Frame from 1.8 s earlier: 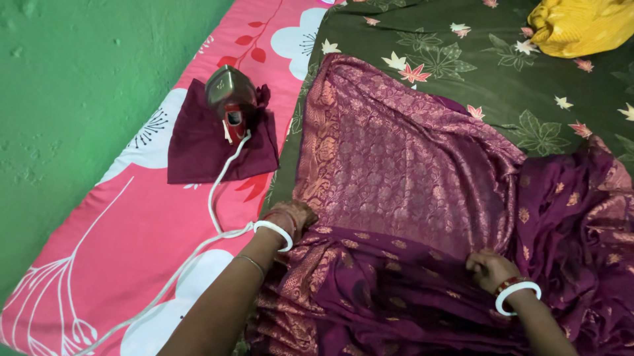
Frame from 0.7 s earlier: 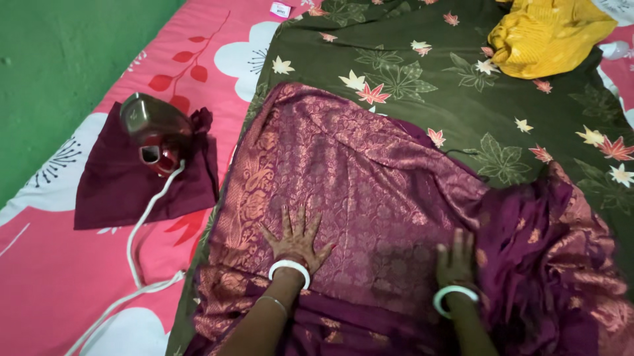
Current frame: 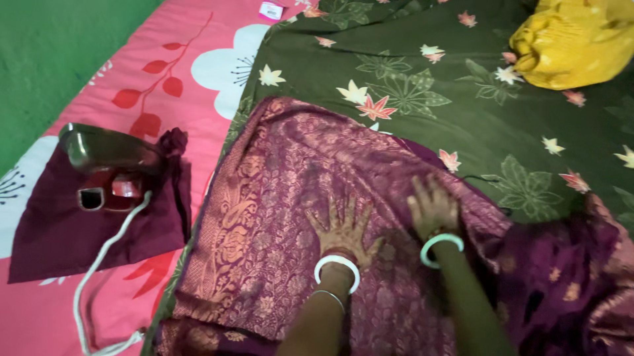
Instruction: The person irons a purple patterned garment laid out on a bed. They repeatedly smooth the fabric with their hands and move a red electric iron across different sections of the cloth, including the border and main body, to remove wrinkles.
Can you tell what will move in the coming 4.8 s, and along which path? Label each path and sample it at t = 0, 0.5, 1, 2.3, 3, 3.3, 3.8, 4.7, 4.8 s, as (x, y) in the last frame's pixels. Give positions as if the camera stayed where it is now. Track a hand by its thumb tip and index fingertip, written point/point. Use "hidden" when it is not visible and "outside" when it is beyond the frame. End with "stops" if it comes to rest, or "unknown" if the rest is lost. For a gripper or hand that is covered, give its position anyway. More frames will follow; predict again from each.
red electric iron: (114, 168) (114, 168) (114, 168) (114, 168) (114, 168) (114, 168) (114, 168) (257, 211) (313, 247)
purple patterned sari: (371, 252) (370, 246) (370, 251) (369, 269) outside outside outside stops
left hand: (384, 238)/(370, 201) (386, 242)/(369, 204) (384, 243)/(369, 203) (356, 247)/(348, 211) (289, 320)/(266, 279) (247, 322)/(219, 284) (197, 294)/(162, 241) (38, 296)/(4, 251) (139, 267)/(129, 231)
right hand: (410, 200)/(418, 177) (417, 169)/(436, 149) (459, 220)/(481, 204) (395, 229)/(414, 205) (418, 300)/(445, 274) (404, 312)/(429, 287) (194, 254)/(196, 230) (263, 188)/(262, 186) (320, 205)/(317, 216)

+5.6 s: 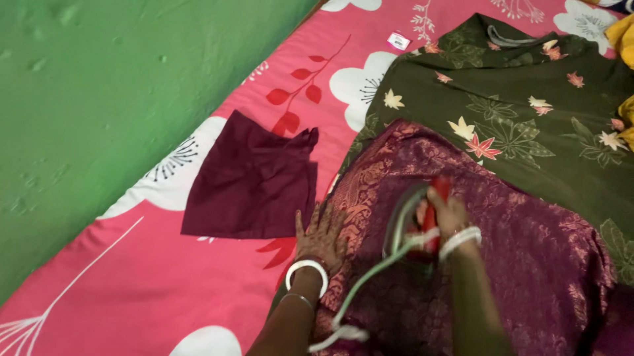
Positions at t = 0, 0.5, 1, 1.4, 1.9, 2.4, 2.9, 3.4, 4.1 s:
red electric iron: (418, 222) (386, 289) (379, 184) (332, 281) (448, 310) (476, 236) (501, 326) (535, 272) (555, 258)
purple patterned sari: (475, 267) (470, 269) (472, 276) (471, 283) (459, 269) (461, 277) (469, 267) (472, 277) (472, 277)
left hand: (344, 239)/(343, 210) (331, 228)/(339, 205) (312, 233)/(318, 215) (303, 184)/(306, 181) (405, 225)/(397, 203) (419, 259)/(408, 224) (457, 255)/(446, 222) (458, 266)/(445, 228) (459, 269)/(446, 228)
right hand: (432, 192)/(424, 205) (397, 255)/(384, 269) (394, 143)/(387, 159) (336, 251)/(330, 254) (459, 277)/(448, 287) (492, 200)/(484, 212) (525, 297)/(513, 304) (561, 241)/(552, 259) (588, 226)/(573, 236)

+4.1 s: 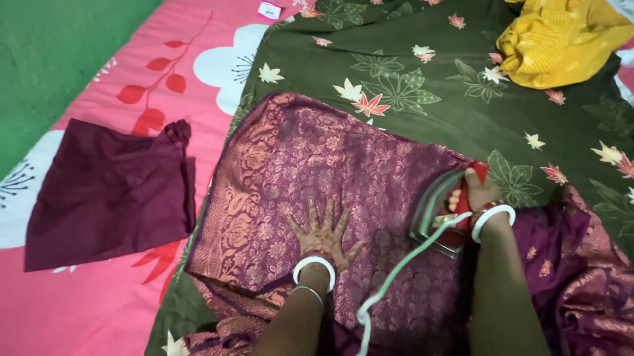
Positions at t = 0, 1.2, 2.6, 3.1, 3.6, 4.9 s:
red electric iron: (451, 206) (352, 251) (307, 185) (293, 244) (270, 156) (377, 195)
purple patterned sari: (376, 247) (371, 237) (376, 231) (371, 227) (374, 228) (368, 245)
left hand: (363, 243)/(347, 205) (285, 221)/(281, 194) (239, 222)/(238, 193) (230, 222)/(228, 186) (215, 224)/(208, 194) (331, 239)/(323, 204)
right hand: (469, 169)/(460, 181) (361, 212)/(351, 239) (308, 148)/(310, 167) (299, 205)/(299, 235) (269, 115)/(272, 132) (382, 157)/(381, 171)

